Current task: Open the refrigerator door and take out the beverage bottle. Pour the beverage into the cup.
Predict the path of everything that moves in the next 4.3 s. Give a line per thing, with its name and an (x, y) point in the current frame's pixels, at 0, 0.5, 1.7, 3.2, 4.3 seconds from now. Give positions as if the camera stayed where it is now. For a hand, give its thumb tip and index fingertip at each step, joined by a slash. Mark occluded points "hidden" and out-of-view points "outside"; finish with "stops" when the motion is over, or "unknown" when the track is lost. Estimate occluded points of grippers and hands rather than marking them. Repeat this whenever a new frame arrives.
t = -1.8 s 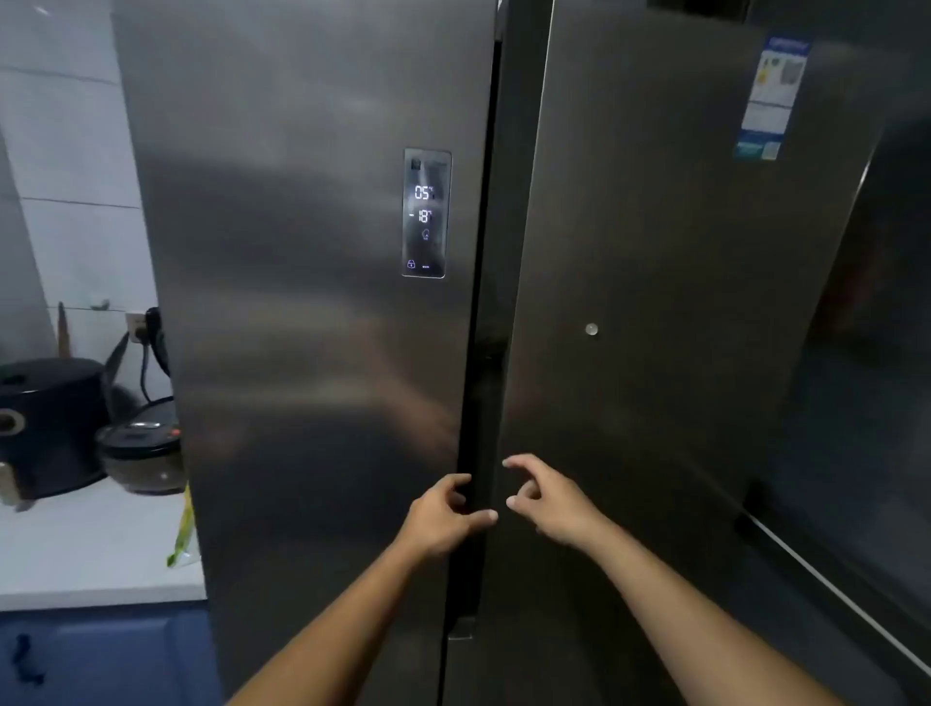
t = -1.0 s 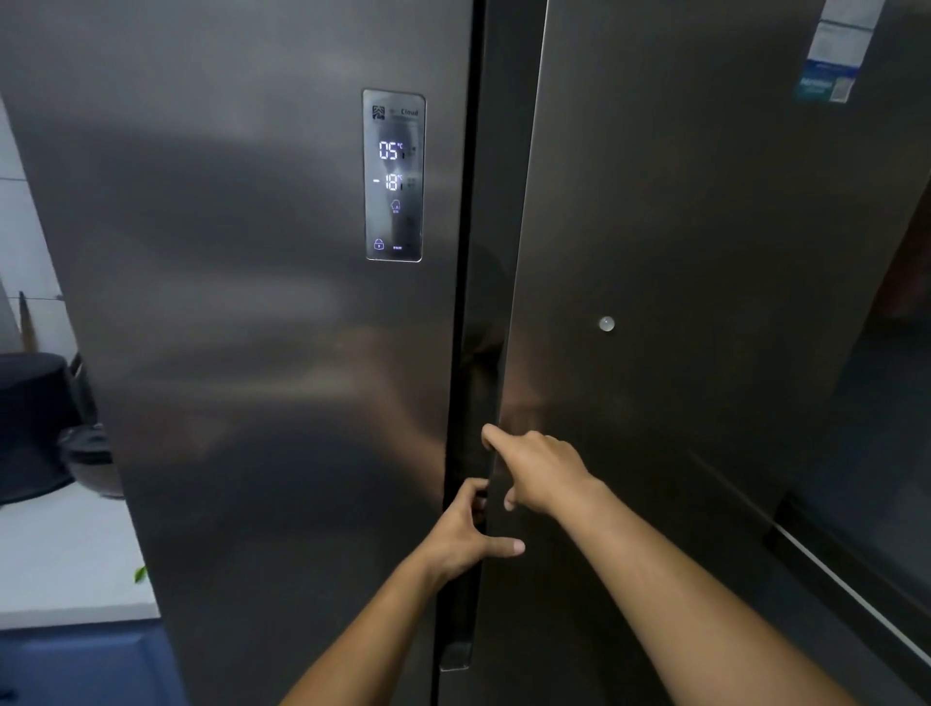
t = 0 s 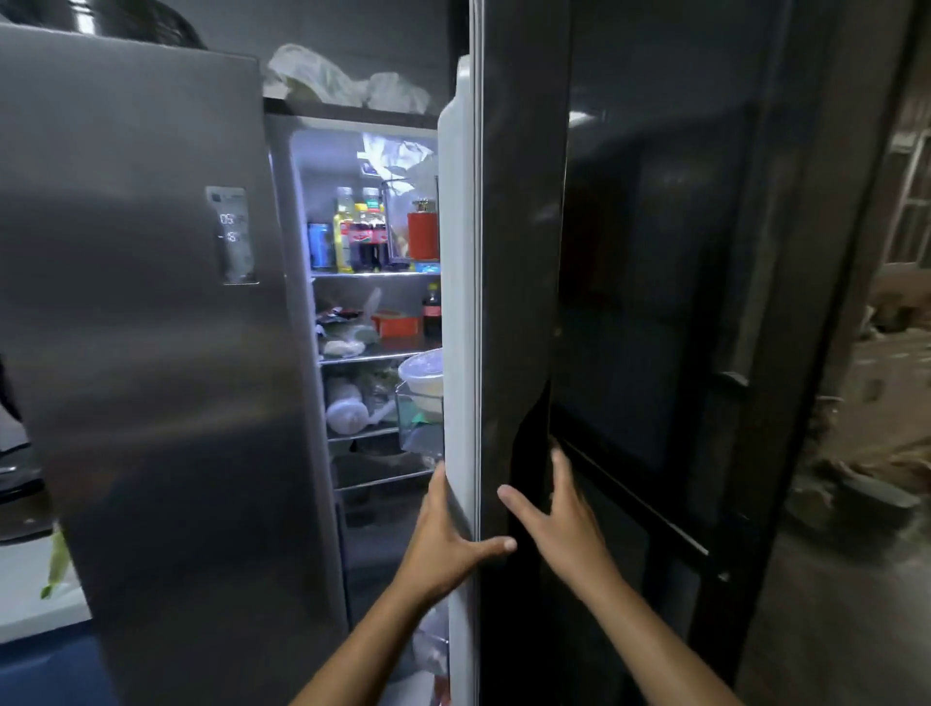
right steel refrigerator door: (506, 378) (592, 396) (587, 320) (587, 320) hidden
clear blue beverage bottle: hidden (429, 228) (429, 228) (387, 223) outside
light blue bottle cap: hidden (425, 176) (425, 176) (383, 160) outside
left hand: (518, 543)/(454, 458) (669, 548)/(584, 486) (411, 312)/(403, 300) (401, 255)/(374, 218) outside
right hand: (500, 491)/(550, 441) (659, 486)/(693, 448) (435, 292)/(445, 281) (383, 235)/(393, 219) outside

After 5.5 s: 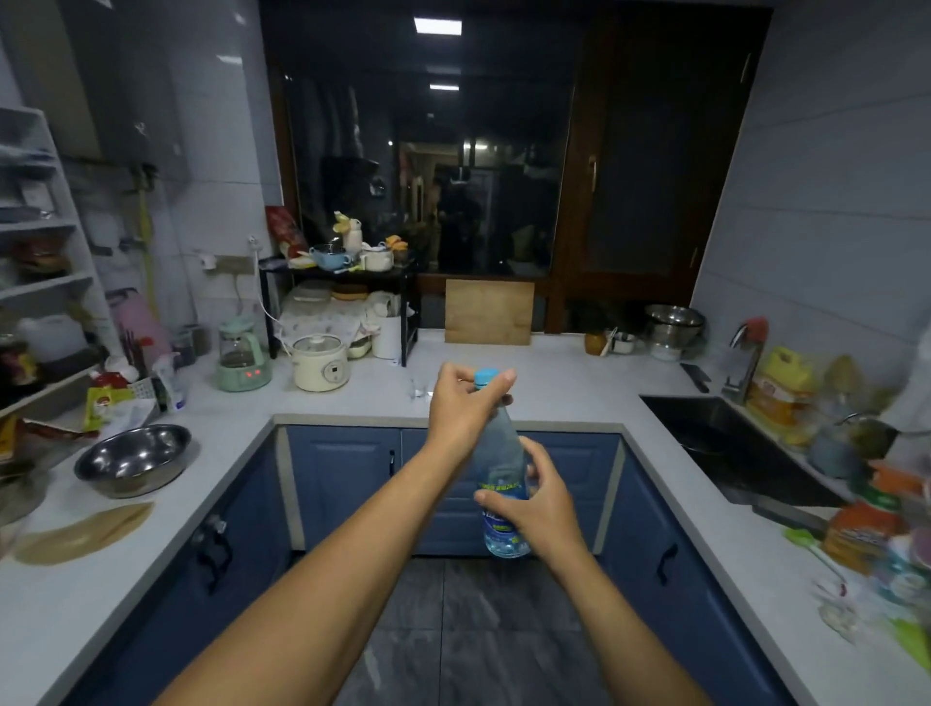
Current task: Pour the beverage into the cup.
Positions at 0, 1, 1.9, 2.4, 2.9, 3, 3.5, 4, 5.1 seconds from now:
clear blue beverage bottle: (499, 473) (435, 344) (434, 348) (441, 361) stops
light blue bottle cap: (486, 378) (426, 310) (417, 323) (424, 350) stops
left hand: (508, 374)/(488, 381) (439, 313)/(425, 313) (424, 330)/(415, 338) (432, 372)/(433, 374) stops
right hand: (476, 498)/(504, 445) (427, 366)/(440, 339) (433, 373)/(435, 357) (443, 382)/(443, 370) stops

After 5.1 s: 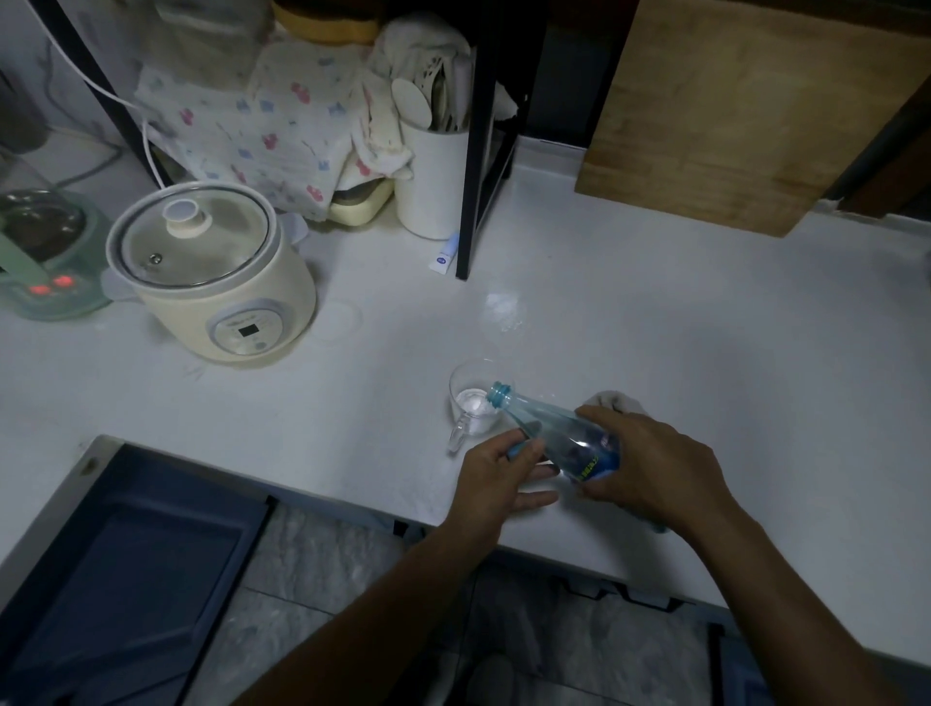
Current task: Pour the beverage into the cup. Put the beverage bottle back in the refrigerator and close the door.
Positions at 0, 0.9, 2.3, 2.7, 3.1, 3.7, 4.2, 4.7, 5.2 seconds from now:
clear blue beverage bottle: (575, 447) (578, 437) (580, 437) (563, 415) (589, 385) outside hidden hidden hidden
light blue bottle cap: (515, 450) (522, 447) (519, 447) (502, 399) (562, 222) outside hidden hidden hidden
left hand: (541, 441)/(544, 432) (545, 436)/(551, 427) (543, 438)/(545, 427) (524, 389)/(514, 365) (589, 211)/(576, 206) outside unknown
right hand: (573, 487)/(574, 413) (579, 479)/(580, 415) (574, 479)/(578, 406) (545, 463)/(571, 387) (549, 435)/(591, 338) (909, 514)/outside unknown

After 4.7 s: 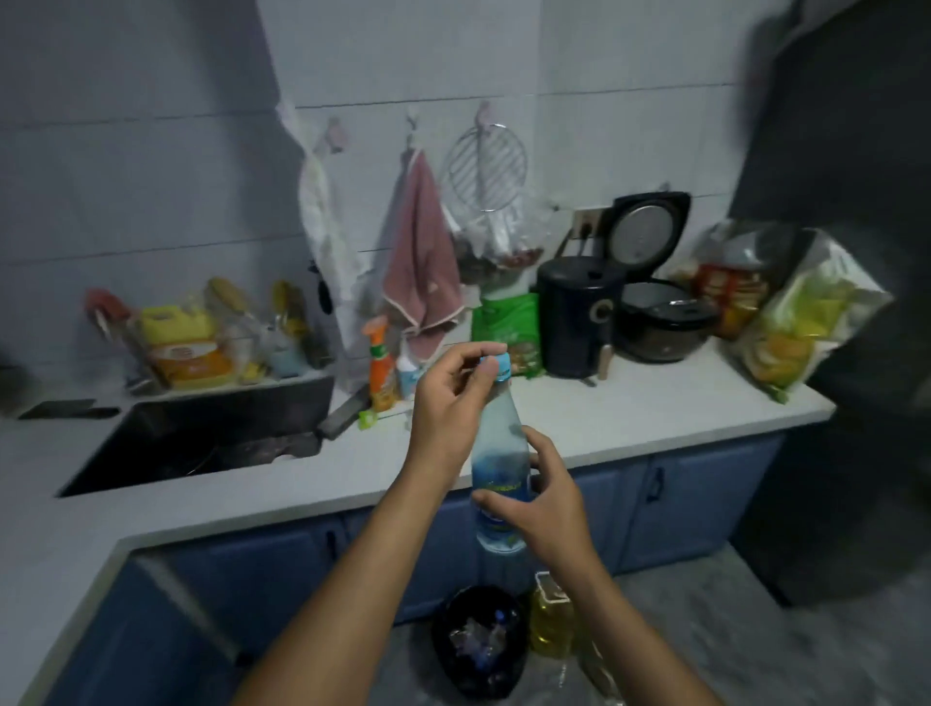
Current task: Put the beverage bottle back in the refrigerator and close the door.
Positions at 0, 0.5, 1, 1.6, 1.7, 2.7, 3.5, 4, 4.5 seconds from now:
clear blue beverage bottle: (499, 461) outside outside outside outside outside outside outside outside
light blue bottle cap: (498, 365) outside outside outside outside outside outside outside outside
left hand: (496, 356)/(504, 350) outside outside outside outside outside outside outside outside
right hand: (473, 498)/(509, 430) outside outside outside outside outside outside outside outside

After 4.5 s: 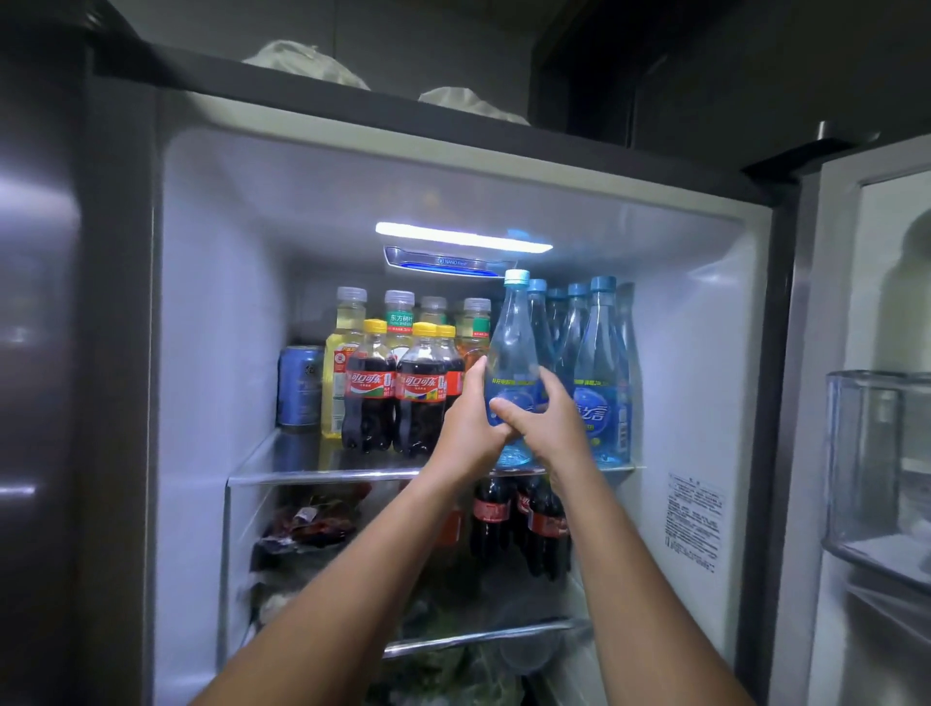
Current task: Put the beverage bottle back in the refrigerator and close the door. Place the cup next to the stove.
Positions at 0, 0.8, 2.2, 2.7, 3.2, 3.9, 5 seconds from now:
right steel refrigerator door: (870, 502) (870, 502) outside outside outside outside outside
left hand: (516, 424)/(490, 357) (625, 676)/(598, 609) unknown
right hand: (491, 397)/(537, 361) (617, 627)/(611, 591) unknown

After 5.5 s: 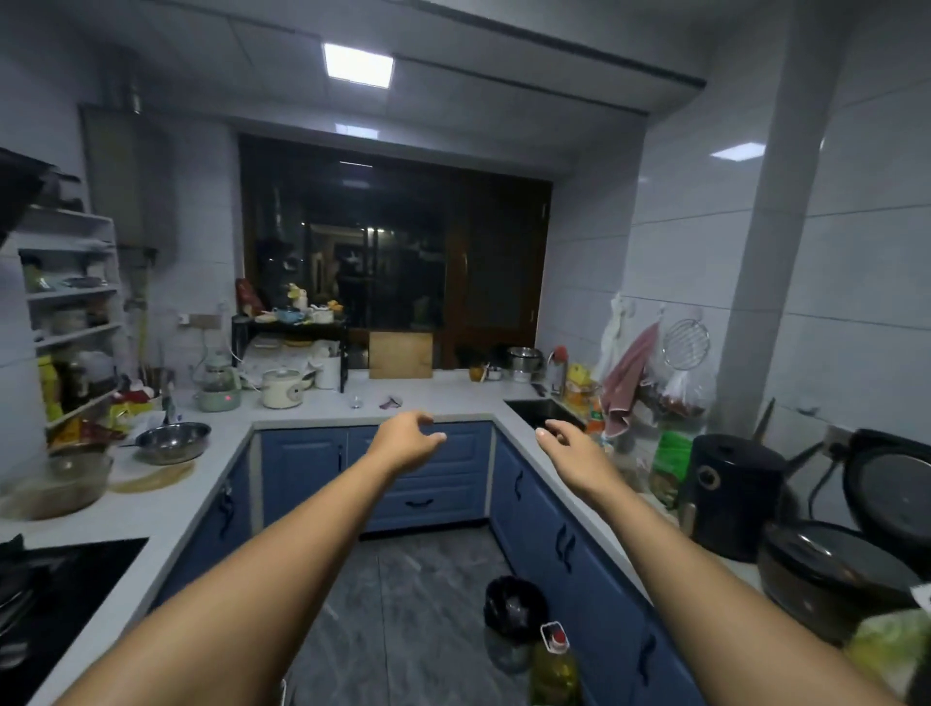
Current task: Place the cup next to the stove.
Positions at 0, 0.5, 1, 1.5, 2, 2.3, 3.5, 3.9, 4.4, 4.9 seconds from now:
clear glass cup with handle: (356, 402) (356, 402) (356, 402) (356, 402) (356, 402) (356, 402) (346, 394) (301, 389) (232, 414) (162, 476)
left hand: (447, 434)/(433, 422) (411, 367)/(403, 363) (415, 342)/(407, 339) (386, 334)/(379, 332) (366, 343)/(361, 342) (360, 358)/(353, 357) (346, 394)/(342, 388) (308, 391)/(299, 385) (248, 414)/(230, 408) (181, 478)/(158, 474)
right hand: (537, 429)/(545, 422) (468, 354)/(472, 355) (456, 331)/(456, 334) (417, 325)/(421, 326) (390, 333)/(392, 336) (375, 351)/(378, 353) (346, 388)/(347, 384) (311, 386)/(303, 381) (250, 410)/(232, 405) (189, 462)/(160, 464)

